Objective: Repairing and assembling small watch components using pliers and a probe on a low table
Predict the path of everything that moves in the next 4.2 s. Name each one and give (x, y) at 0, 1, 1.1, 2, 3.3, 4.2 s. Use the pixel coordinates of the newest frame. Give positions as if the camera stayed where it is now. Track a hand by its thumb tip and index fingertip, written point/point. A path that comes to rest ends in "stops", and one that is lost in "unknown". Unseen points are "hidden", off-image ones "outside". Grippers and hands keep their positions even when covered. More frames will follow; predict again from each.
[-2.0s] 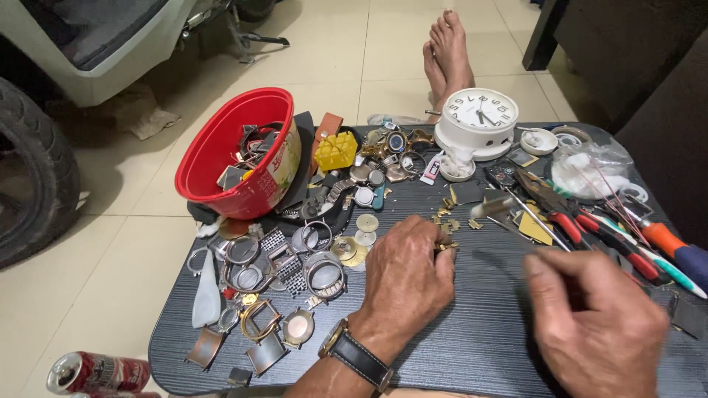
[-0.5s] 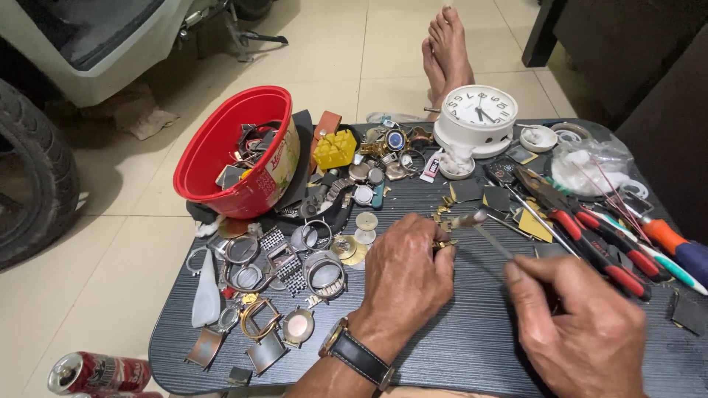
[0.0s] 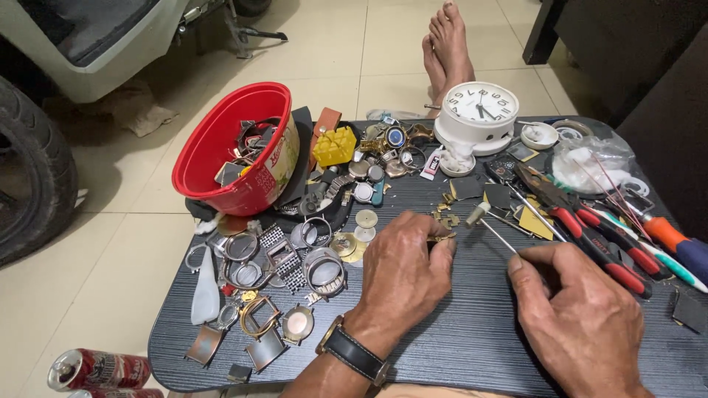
left hand: (445, 245)/(441, 244) (454, 243)/(451, 237) (454, 242)/(454, 237) (439, 250)/(437, 241) stops
right hand: (524, 267)/(531, 266) (470, 247)/(460, 247) (472, 245)/(461, 251) (499, 257)/(524, 261) (511, 257)/(526, 258) (513, 256)/(519, 255)

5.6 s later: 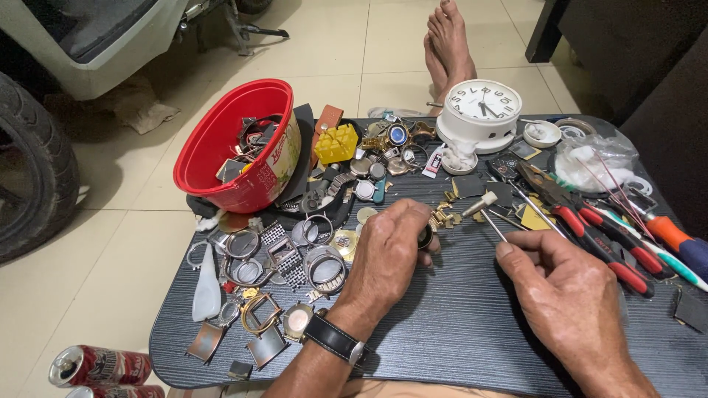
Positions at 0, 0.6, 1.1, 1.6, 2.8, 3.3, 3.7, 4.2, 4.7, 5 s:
small watchmaker's hammer: (502, 237) (473, 236) (473, 235) (472, 244) (480, 245) (482, 244) (482, 243) (482, 241) (487, 239) (498, 240)
gold wristwatch: (427, 233) (432, 230) (433, 228) (440, 228) (436, 230) (441, 231) (439, 229) (437, 243) (445, 247) (443, 253)
left hand: (422, 211)/(440, 231) (425, 209)/(434, 237) (425, 207)/(428, 240) (430, 213)/(432, 229) (425, 213)/(422, 239) (433, 212)/(432, 235) (430, 209)/(438, 227) (437, 220)/(434, 228) (446, 227)/(451, 218) (446, 232)/(447, 233)
right hand: (506, 256)/(509, 253) (466, 219)/(457, 222) (459, 227)/(452, 224) (462, 223)/(458, 230) (456, 227)/(444, 226) (465, 223)/(457, 221) (464, 223)/(456, 222) (461, 218)/(450, 217) (472, 217)/(456, 211) (472, 219)/(465, 210)

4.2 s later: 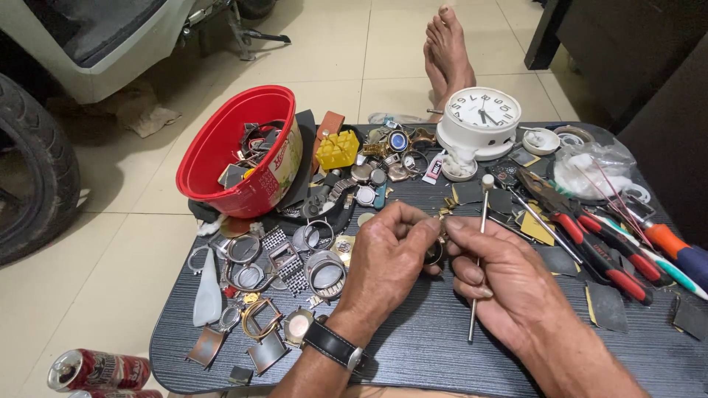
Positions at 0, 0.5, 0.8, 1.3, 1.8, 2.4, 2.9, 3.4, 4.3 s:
small watchmaker's hammer: (480, 249) (484, 247) (496, 247) (488, 238) stops
gold wristwatch: (435, 250) (443, 255) (441, 260) (432, 244) (437, 242) (421, 231) (421, 226) (425, 225) (427, 229)
red and black pliers: (576, 226) (576, 226) (576, 226) (576, 226) (561, 219) (552, 238) (487, 282) (486, 282) (493, 284)
left hand: (435, 228)/(433, 236) (444, 235)/(449, 226) (444, 240)/(445, 240) (428, 217)/(434, 236) (435, 214)/(439, 236) (417, 205)/(425, 218) (418, 200)/(424, 217) (420, 202)/(425, 222) (422, 208)/(423, 234)
right hand: (459, 226)/(448, 225) (470, 224)/(454, 219) (470, 227)/(462, 217) (496, 243)/(498, 230) (555, 233)/(584, 202) (576, 208)/(548, 206) (503, 293)/(458, 252) (507, 294)/(460, 258) (487, 298)/(460, 262)

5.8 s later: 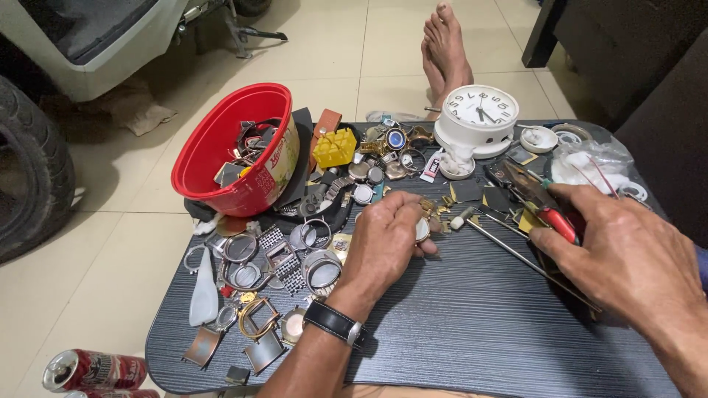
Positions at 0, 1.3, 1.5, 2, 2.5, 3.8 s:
gold wristwatch: (423, 228) (431, 238) (433, 238) (431, 238) (440, 232) (439, 244)
red and black pliers: (550, 214) (560, 230) stops
left hand: (416, 207)/(429, 202) (425, 221)/(440, 216) (427, 221)/(433, 208) (424, 227)/(435, 229) (425, 223)/(434, 221) (439, 250)/(441, 250)
right hand: (537, 239)/(567, 196) (452, 228)/(444, 223) (450, 225)/(441, 221) (446, 223)/(442, 217) (455, 229)/(443, 215) (469, 248)/(459, 233)

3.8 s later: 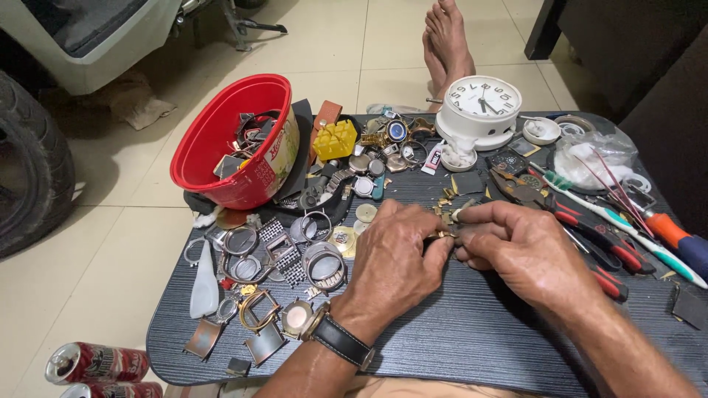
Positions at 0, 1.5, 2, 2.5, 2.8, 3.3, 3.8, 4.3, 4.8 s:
small watchmaker's hammer: (462, 210) (507, 236) (496, 244) (492, 249) (508, 239) (488, 250) (504, 238) (546, 217) (545, 217)
gold wristwatch: (440, 237) (442, 238) (440, 237) (438, 238) (440, 238) (438, 237) (440, 235) (429, 227) (421, 227)
left hand: (440, 243)/(442, 242) (444, 245)/(442, 246) (443, 245)/(445, 243) (442, 245)/(444, 245) (444, 245)/(442, 245) (444, 243)/(445, 243) (445, 242)/(440, 243) (443, 228)/(441, 227) (438, 225)/(435, 226)
right hand: (470, 241)/(460, 226) (526, 267)/(528, 251) (516, 271)/(512, 258) (511, 276)/(508, 263) (524, 266)/(524, 253) (508, 275)/(505, 263) (523, 264)/(522, 253) (560, 231)/(566, 229) (558, 225)/(563, 214)

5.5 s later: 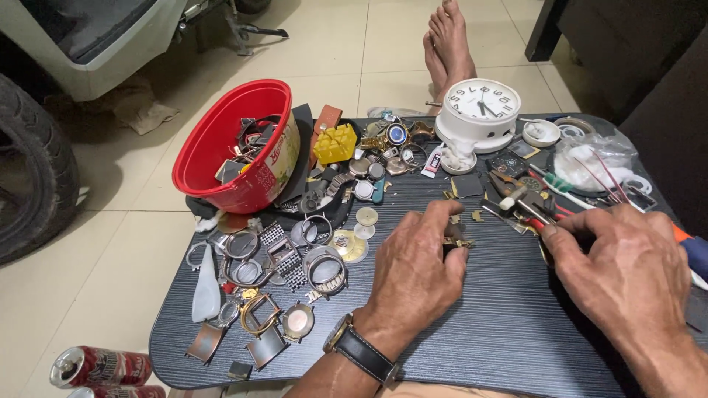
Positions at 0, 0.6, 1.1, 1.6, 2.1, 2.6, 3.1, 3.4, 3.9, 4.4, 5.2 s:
small watchmaker's hammer: (542, 220) (519, 243) (514, 244) (553, 213) (548, 211) (587, 227) stops
gold wristwatch: (455, 243) (452, 243) (451, 245) (439, 232) (443, 232) (437, 232) (445, 243) (424, 229) (432, 230) (439, 237) (455, 233)
small gold band link: (477, 217) (477, 217) (477, 217) (477, 217) (477, 217) (477, 217) (477, 217) (477, 217) (479, 219) (467, 223) (462, 227)
left hand: (456, 253)/(457, 209) (454, 254)/(450, 201) (455, 255)/(449, 202) (455, 235)/(456, 212) (439, 223)/(448, 205) (434, 218)/(440, 212) (441, 230)/(443, 227) (412, 205)/(420, 213) (431, 218)/(438, 224) (428, 218)/(443, 220) (444, 233)/(453, 244)
right hand: (553, 234)/(568, 236) (537, 269)/(538, 254) (527, 270)/(529, 254) (568, 230)/(575, 221) (547, 224)/(548, 216) (493, 244)/(495, 239) (461, 235)/(456, 227) (499, 226)/(501, 221) (481, 226)/(488, 219) (476, 224)/(471, 213) (471, 232)/(457, 218)

